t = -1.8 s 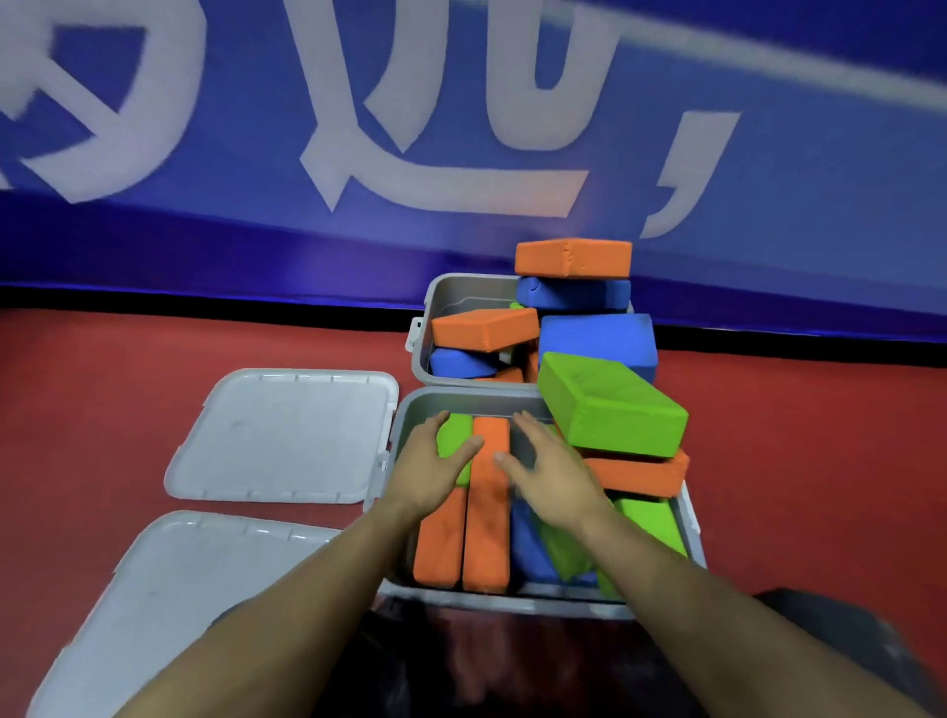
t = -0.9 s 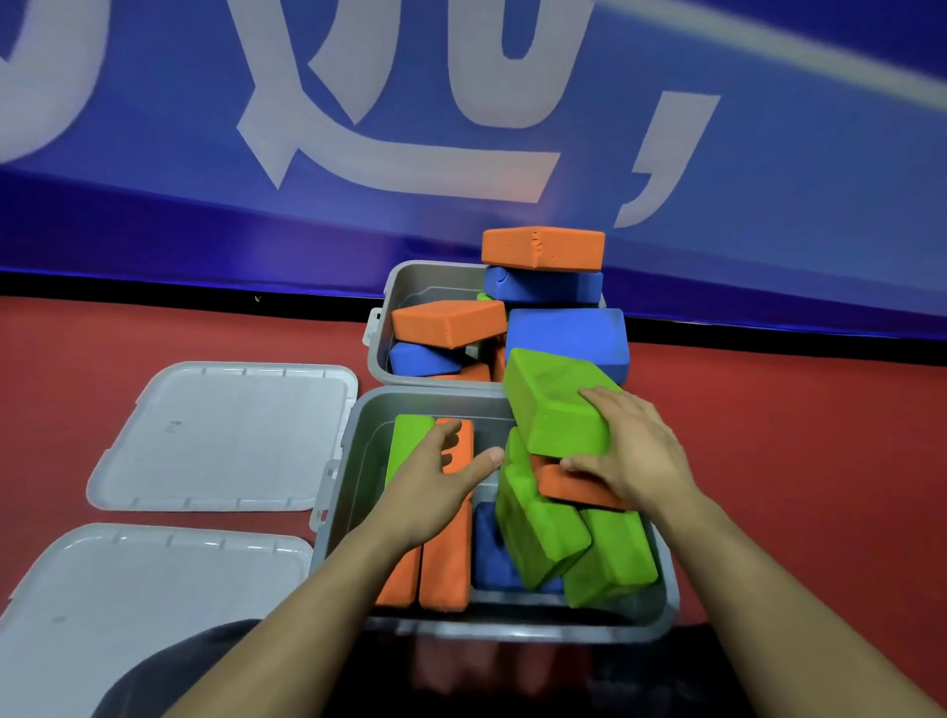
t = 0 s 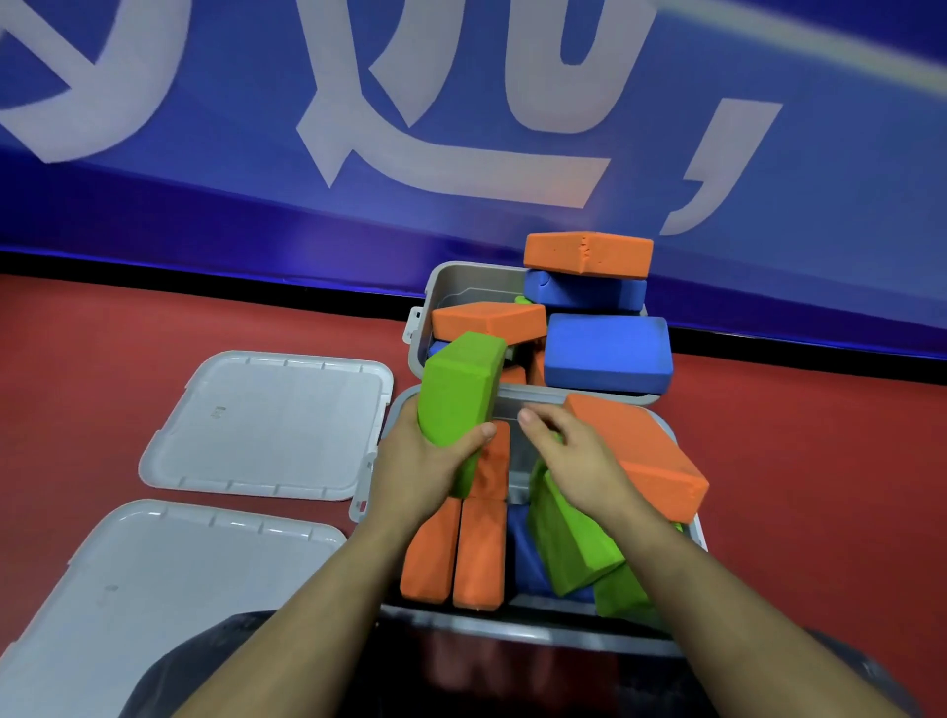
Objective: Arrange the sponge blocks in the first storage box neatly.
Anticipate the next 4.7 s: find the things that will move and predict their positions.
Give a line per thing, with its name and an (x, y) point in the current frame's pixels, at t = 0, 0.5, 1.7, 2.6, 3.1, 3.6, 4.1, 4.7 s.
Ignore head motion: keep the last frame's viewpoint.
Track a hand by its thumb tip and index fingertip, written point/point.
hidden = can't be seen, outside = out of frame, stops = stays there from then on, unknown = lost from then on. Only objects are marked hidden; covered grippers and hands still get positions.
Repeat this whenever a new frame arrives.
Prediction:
green sponge block: (460, 394) (447, 419) (460, 548) stops
orange sponge block: (639, 453) (624, 453) (494, 439) (459, 450) (498, 440) stops
green sponge block: (571, 536) (571, 536) (571, 536) (572, 515) (584, 463) (567, 427) (532, 414) (514, 392)
green sponge block: (624, 589) (624, 589) (624, 589) (624, 589) (624, 589) (624, 589) (643, 547) (656, 465)
left hand: (492, 425)/(449, 402) (468, 483)/(433, 401) (471, 440)/(443, 457) (468, 448)/(427, 418) (557, 432)/(540, 429) (618, 405)/(536, 411) (552, 385)/(497, 392) (539, 364)/(488, 370)
right hand: (519, 419)/(516, 413) (620, 443)/(703, 489) (530, 456)/(551, 450) (568, 523)/(613, 482) (579, 454)/(611, 442) (565, 477)/(595, 431) (615, 546)/(662, 501) (635, 454)/(676, 417)

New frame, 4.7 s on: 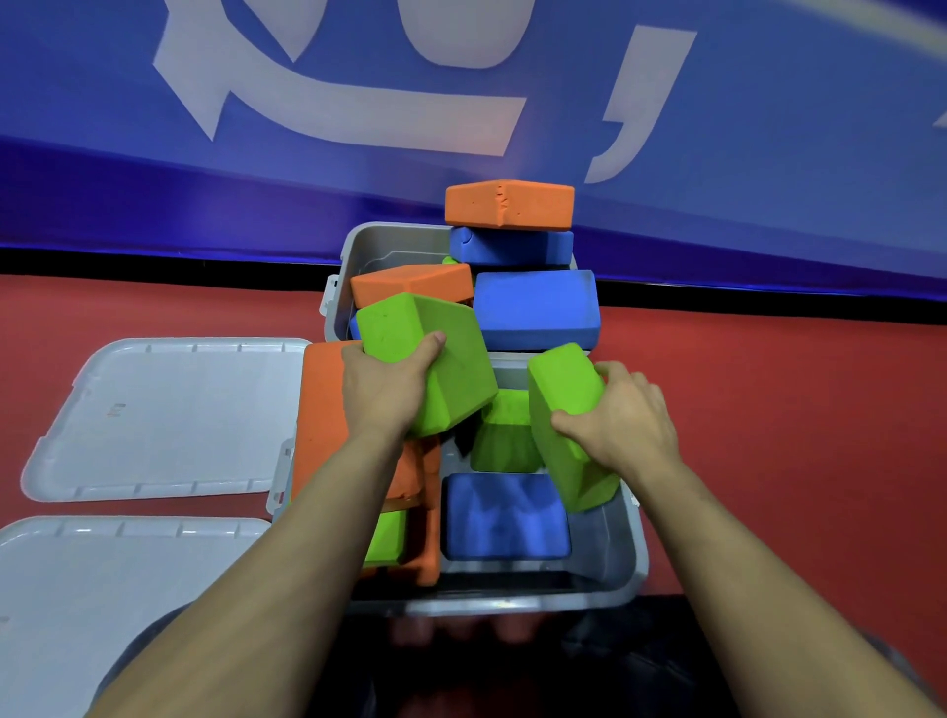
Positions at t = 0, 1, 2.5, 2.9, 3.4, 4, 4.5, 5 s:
green sponge block: (429, 360) (388, 332) (418, 343) (424, 343) (412, 340) (413, 338) (418, 341) (409, 357)
green sponge block: (571, 425) (537, 380) (529, 411) stops
blue sponge block: (505, 515) (505, 515) (497, 509) (493, 507) (521, 513) (543, 506) (551, 507) (551, 507)
left hand: (444, 327)/(396, 338) (372, 300)/(342, 327) (409, 313)/(399, 328) (415, 314)/(405, 328) (407, 307)/(396, 320) (411, 306)/(395, 314) (416, 306)/(394, 318) (407, 322)/(378, 337)
right hand: (555, 415)/(597, 372) (469, 440)/(484, 394) (506, 502)/(568, 520) (510, 510)/(566, 520) (527, 502)/(564, 509) (541, 511)/(587, 501) (557, 425)/(578, 417) (547, 426)/(606, 388)

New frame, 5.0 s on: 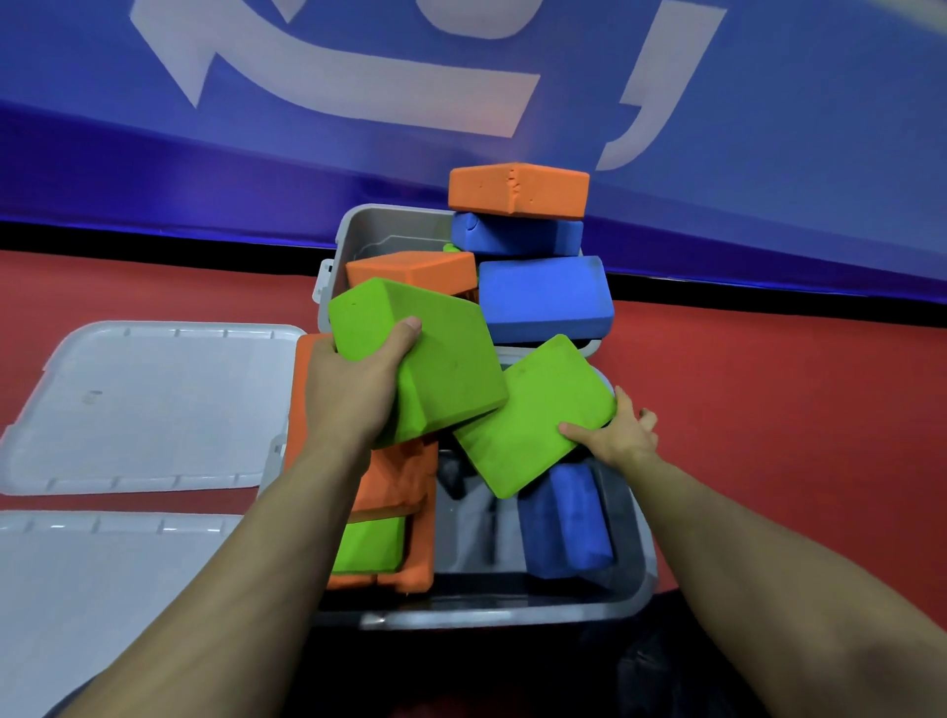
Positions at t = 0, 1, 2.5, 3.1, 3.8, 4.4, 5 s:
green sponge block: (420, 357) (430, 341) (430, 345) (435, 350) (450, 363) stops
green sponge block: (536, 416) (531, 424) (543, 455) (533, 496) (526, 521) (525, 510) (525, 510)
left hand: (417, 316)/(381, 330) (430, 292)/(383, 316) (443, 295)/(390, 324) (454, 302)/(396, 322) (479, 319)/(417, 343) (476, 316)/(417, 338) (474, 318)/(422, 346)
right hand: (556, 427)/(616, 387) (532, 391)/(586, 412) (529, 448)/(578, 378) (505, 510)/(541, 415) (505, 538)/(539, 451) (522, 430)/(531, 397) (531, 437)/(528, 389)

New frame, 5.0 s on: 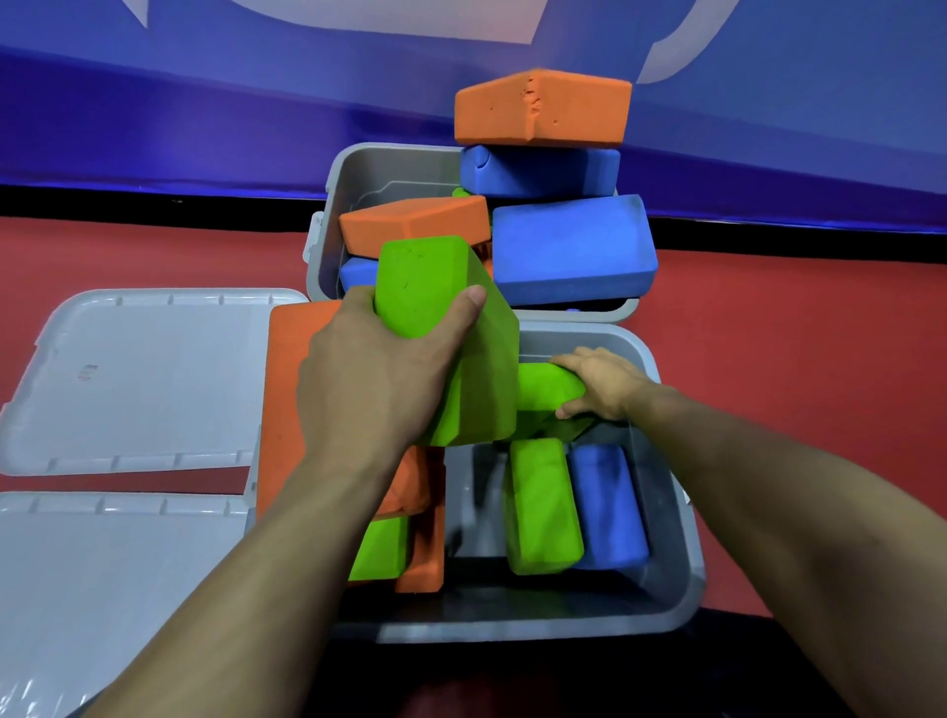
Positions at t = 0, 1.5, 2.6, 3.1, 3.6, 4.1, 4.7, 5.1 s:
orange sponge block: (326, 415) (326, 415) (326, 415) (326, 415) (326, 415) (326, 415) (339, 415) (357, 424)
green sponge block: (448, 339) (513, 459) (473, 522) stops
green sponge block: (543, 503) (543, 503) (538, 541) (536, 521) stops
blue sponge block: (608, 505) (608, 505) (608, 505) (608, 505) (608, 505) (594, 513) (583, 540) (602, 566)
left hand: (475, 282)/(411, 319) (481, 359)/(496, 429) (304, 293)/(321, 343) (328, 280)/(346, 333) (351, 282)/(364, 334) (353, 281)/(370, 328) (351, 411)/(251, 417) (381, 425)/(276, 420)
right hand: (555, 416)/(552, 359) (477, 452)/(526, 391) (487, 479)/(530, 457) (495, 531)/(552, 505) (487, 527)/(529, 527) (568, 504)/(614, 464) (545, 452)/(576, 440) (481, 442)/(513, 401)

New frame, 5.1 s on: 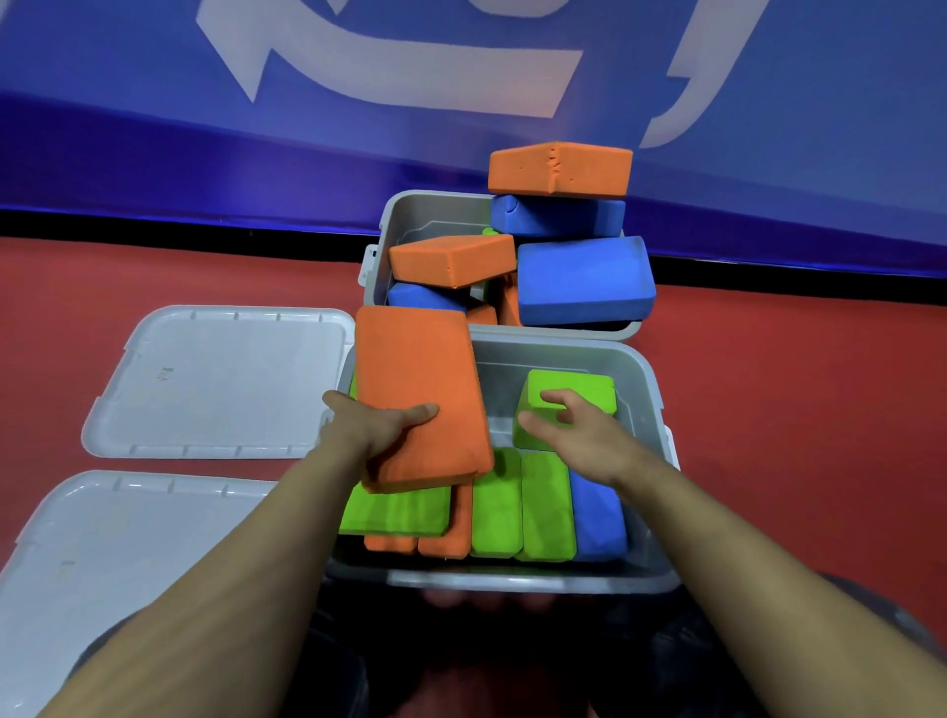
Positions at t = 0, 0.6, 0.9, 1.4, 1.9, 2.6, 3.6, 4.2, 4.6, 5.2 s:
orange sponge block: (422, 395) (508, 329) (528, 322) (518, 308) (533, 353) (492, 384) (492, 397) stops
green sponge block: (570, 400) (570, 400) (570, 400) (570, 400) (570, 400) (570, 400) (561, 392) (555, 397) (580, 374) (535, 389)
left hand: (435, 402)/(350, 400) (487, 320)/(516, 359) (500, 311)/(525, 379) (481, 317)/(466, 359) (450, 327)/(444, 378) (407, 320)/(404, 358) (442, 302)/(449, 347) (471, 327)/(434, 342) (461, 344)/(422, 354) (463, 366)/(419, 360)
right hand: (513, 413)/(536, 389) (504, 346)/(526, 337) (500, 355)/(534, 327) (509, 334)/(554, 310) (510, 342)/(548, 340) (471, 390)/(513, 346) (514, 391)/(537, 364) (559, 409)/(580, 371) (570, 351)/(631, 353) (516, 382)/(560, 340)

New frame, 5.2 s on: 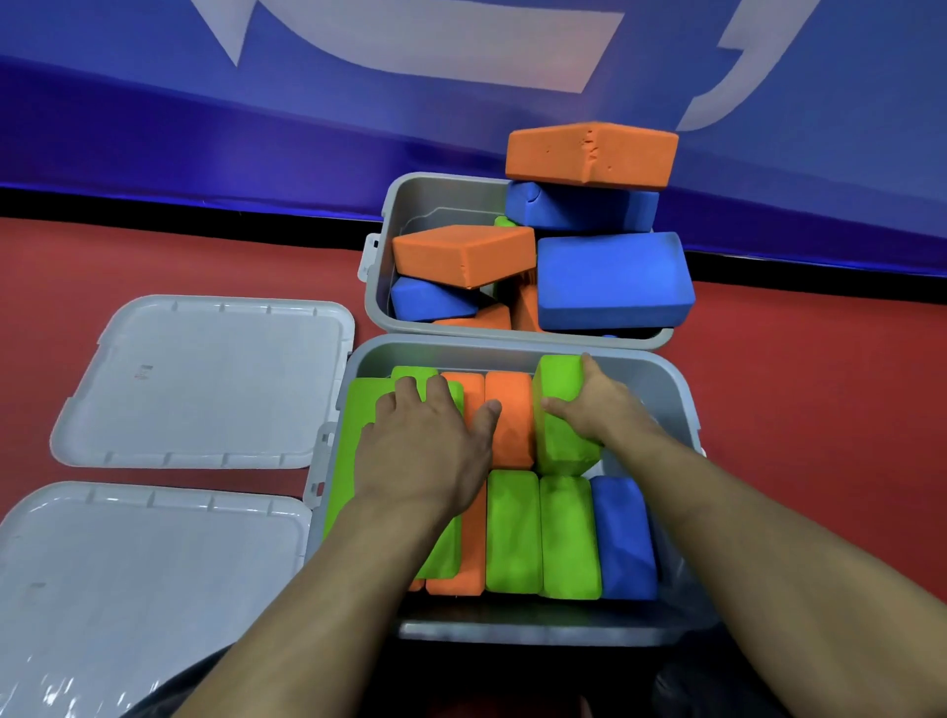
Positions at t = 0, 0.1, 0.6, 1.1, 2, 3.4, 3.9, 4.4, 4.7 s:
green sponge block: (397, 477) (397, 477) (397, 477) (397, 477) (693, 344) (625, 393) (603, 420) stops
left hand: (491, 398)/(436, 383) (488, 397)/(435, 382) (445, 402)/(392, 389) (367, 446)/(335, 473) (718, 368)/(639, 356) (589, 459)/(551, 401) (587, 445)/(547, 388) (533, 444)/(491, 397) (504, 444)/(488, 395)
right hand: (540, 400)/(588, 351) (543, 411)/(589, 355) (536, 424)/(577, 382) (419, 450)/(437, 466) (673, 368)/(713, 325) (613, 369)/(650, 366) (586, 427)/(610, 421) (585, 423)/(619, 395) (588, 427)/(602, 398)

